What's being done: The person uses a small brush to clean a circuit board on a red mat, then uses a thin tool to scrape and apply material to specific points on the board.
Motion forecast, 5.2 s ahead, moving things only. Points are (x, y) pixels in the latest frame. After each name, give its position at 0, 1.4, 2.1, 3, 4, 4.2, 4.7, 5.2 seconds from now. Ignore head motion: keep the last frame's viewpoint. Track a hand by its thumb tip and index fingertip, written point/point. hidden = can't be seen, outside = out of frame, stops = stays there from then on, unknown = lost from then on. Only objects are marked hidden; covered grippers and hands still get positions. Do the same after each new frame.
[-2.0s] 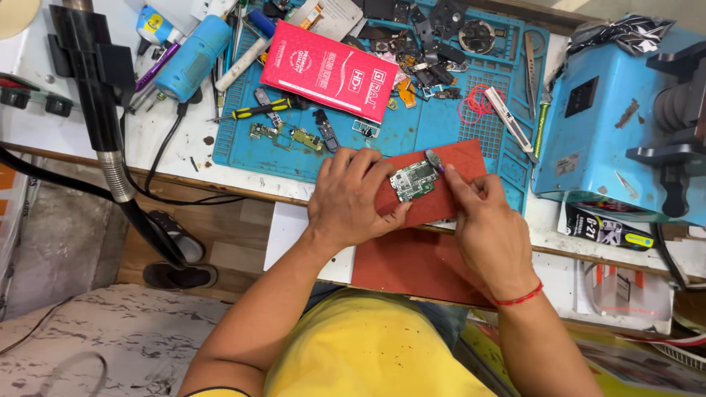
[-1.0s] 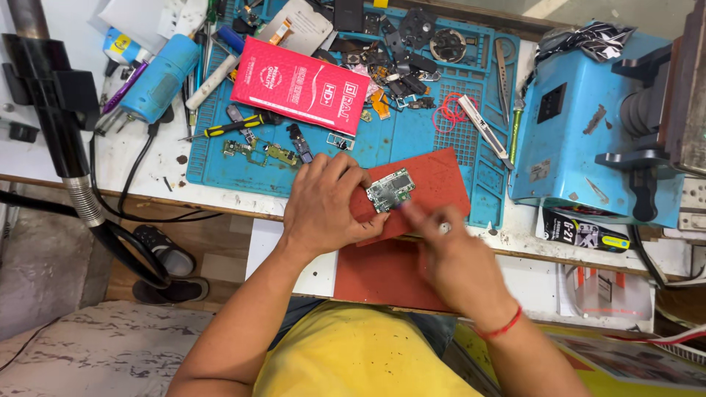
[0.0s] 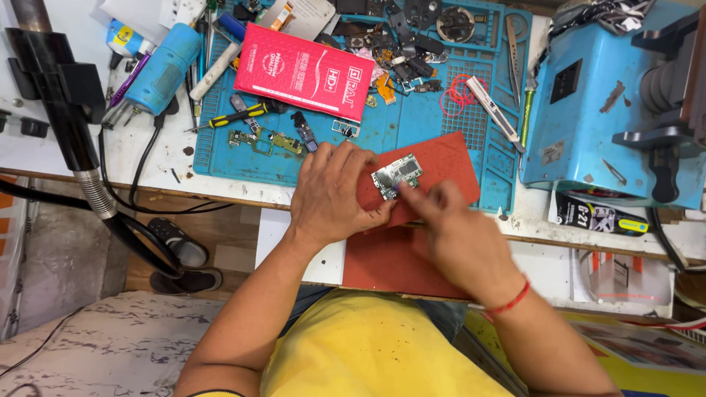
small purple-handled brush: (396, 184) (385, 182) (427, 163) (398, 197) (405, 195) (430, 170) (398, 194) (427, 168)
right hand: (426, 233)/(410, 181) (417, 233)/(399, 188) (450, 208)/(429, 171) (429, 230)/(413, 194) (437, 221)/(416, 190) (452, 209)/(432, 173) (427, 230)/(406, 192) (448, 224)/(428, 177)

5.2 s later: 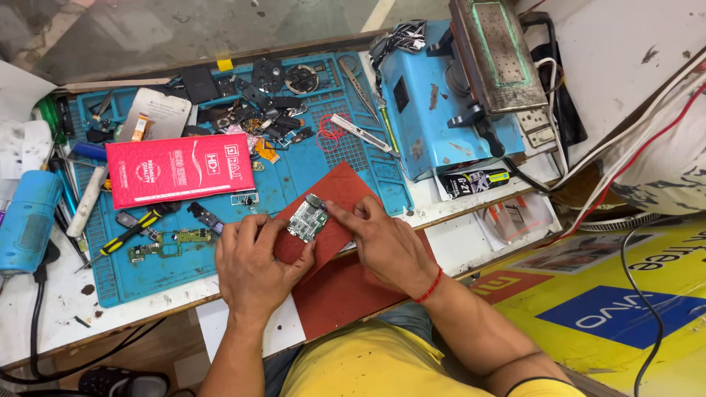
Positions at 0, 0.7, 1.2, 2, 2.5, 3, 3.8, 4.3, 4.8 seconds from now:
small purple-handled brush: (323, 205) (309, 235) (308, 237) (305, 231) (305, 233) (305, 234) (316, 229) stops
right hand: (362, 244)/(326, 213) (355, 248)/(316, 226) (350, 251)/(316, 229) (349, 247)/(314, 222) (352, 245)/(313, 224) (351, 248)/(313, 226) (354, 243)/(322, 223) (350, 244)/(318, 221) (351, 252)/(318, 227)

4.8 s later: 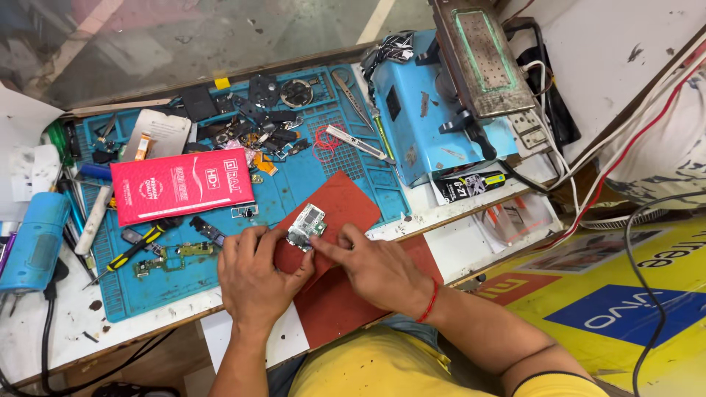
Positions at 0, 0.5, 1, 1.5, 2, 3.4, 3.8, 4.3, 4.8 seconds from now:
small purple-handled brush: (308, 239) (315, 222) (304, 238) (308, 246) (302, 245) (314, 215) (307, 232) (300, 231) (318, 235)
right hand: (346, 261)/(312, 238) (350, 246)/(317, 220) (341, 268)/(305, 238) (348, 267)/(312, 247) (339, 264)/(307, 248) (350, 236)/(319, 212) (343, 274)/(309, 233) (340, 250)/(305, 230) (357, 249)/(323, 232)

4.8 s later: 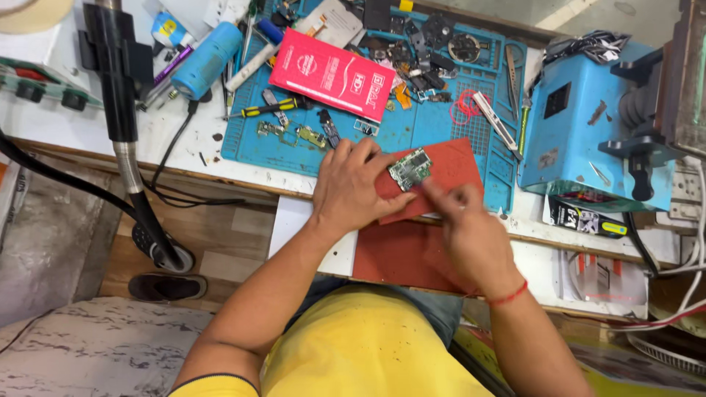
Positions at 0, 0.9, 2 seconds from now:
small purple-handled brush: (419, 183) (399, 200) (424, 169)
small green and silver circuit board: (410, 170) (394, 182) (406, 170)
left hand: (408, 197)/(397, 157) (390, 201)/(375, 173) (400, 194)/(391, 150)
right hand: (447, 215)/(426, 183) (418, 239)/(403, 201) (446, 206)/(429, 170)

